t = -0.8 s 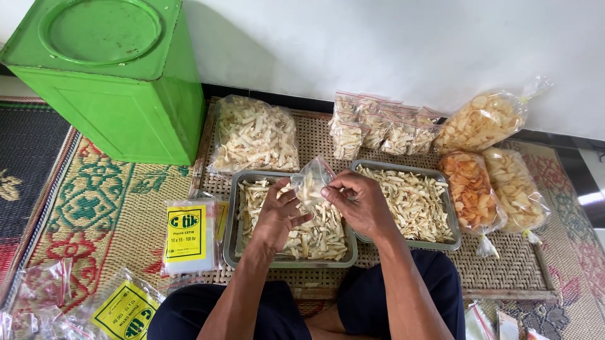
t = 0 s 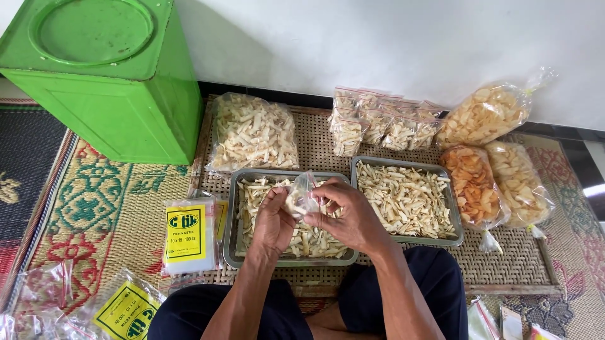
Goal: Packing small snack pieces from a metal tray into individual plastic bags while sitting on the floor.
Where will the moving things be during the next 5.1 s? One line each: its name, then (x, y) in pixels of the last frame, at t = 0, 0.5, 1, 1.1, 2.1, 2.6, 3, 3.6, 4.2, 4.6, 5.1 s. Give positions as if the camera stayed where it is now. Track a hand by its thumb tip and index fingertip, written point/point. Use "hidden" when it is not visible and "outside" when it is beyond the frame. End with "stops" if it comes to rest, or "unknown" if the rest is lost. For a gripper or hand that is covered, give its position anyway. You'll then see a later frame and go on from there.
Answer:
small clear zip bag with snack pieces: (302, 196) (298, 198) (289, 199) (288, 199) (287, 200) (290, 200) (293, 200) (296, 201) (296, 202) (300, 199) (305, 197)
pale snack stick: hidden hidden hidden hidden (324, 226) (311, 192) (308, 199) hidden hidden hidden hidden
left hand: (281, 191)/(283, 192) (276, 193)/(278, 196) (272, 194)/(275, 198) (273, 189)/(276, 194) (272, 190)/(273, 195) (272, 186)/(274, 194) (273, 182)/(276, 193) (277, 182)/(279, 194) (277, 185)/(278, 195) (272, 185)/(274, 193) (284, 185)/(295, 184)
right hand: (305, 214)/(309, 200) (304, 220)/(303, 203) (321, 208)/(326, 185) (329, 210)/(331, 200) (317, 228)/(322, 218) (320, 204)/(316, 191) (319, 206)/(309, 197) (319, 201)/(310, 199) (315, 194)/(311, 190) (324, 190)/(316, 186) (320, 183)/(310, 178)

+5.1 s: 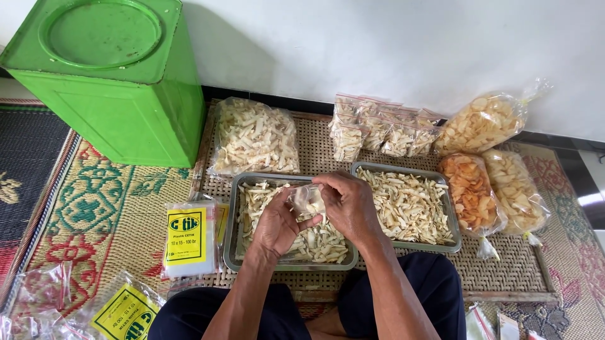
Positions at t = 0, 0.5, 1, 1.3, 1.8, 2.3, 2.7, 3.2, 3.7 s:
small clear zip bag with snack pieces: (307, 200) (299, 198) (296, 198) (296, 197) (295, 198) (295, 197) (295, 197) (299, 200) (302, 201)
pale snack stick: hidden hidden hidden hidden hidden (336, 241) (342, 205) (336, 207) (329, 198)
left hand: (287, 188)/(297, 187) (277, 189)/(281, 188) (274, 190)/(279, 189) (273, 191)/(278, 190) (274, 189)/(277, 189) (274, 190)/(276, 191) (274, 189)/(276, 192) (276, 190)/(277, 194) (285, 193)/(286, 195)
right hand: (323, 186)/(312, 181) (315, 228)/(319, 221) (307, 244)/(309, 236) (308, 235)/(313, 230) (305, 243)/(306, 233) (326, 240)/(322, 236) (343, 215)/(345, 213) (328, 208)/(324, 203) (322, 202)/(317, 191)

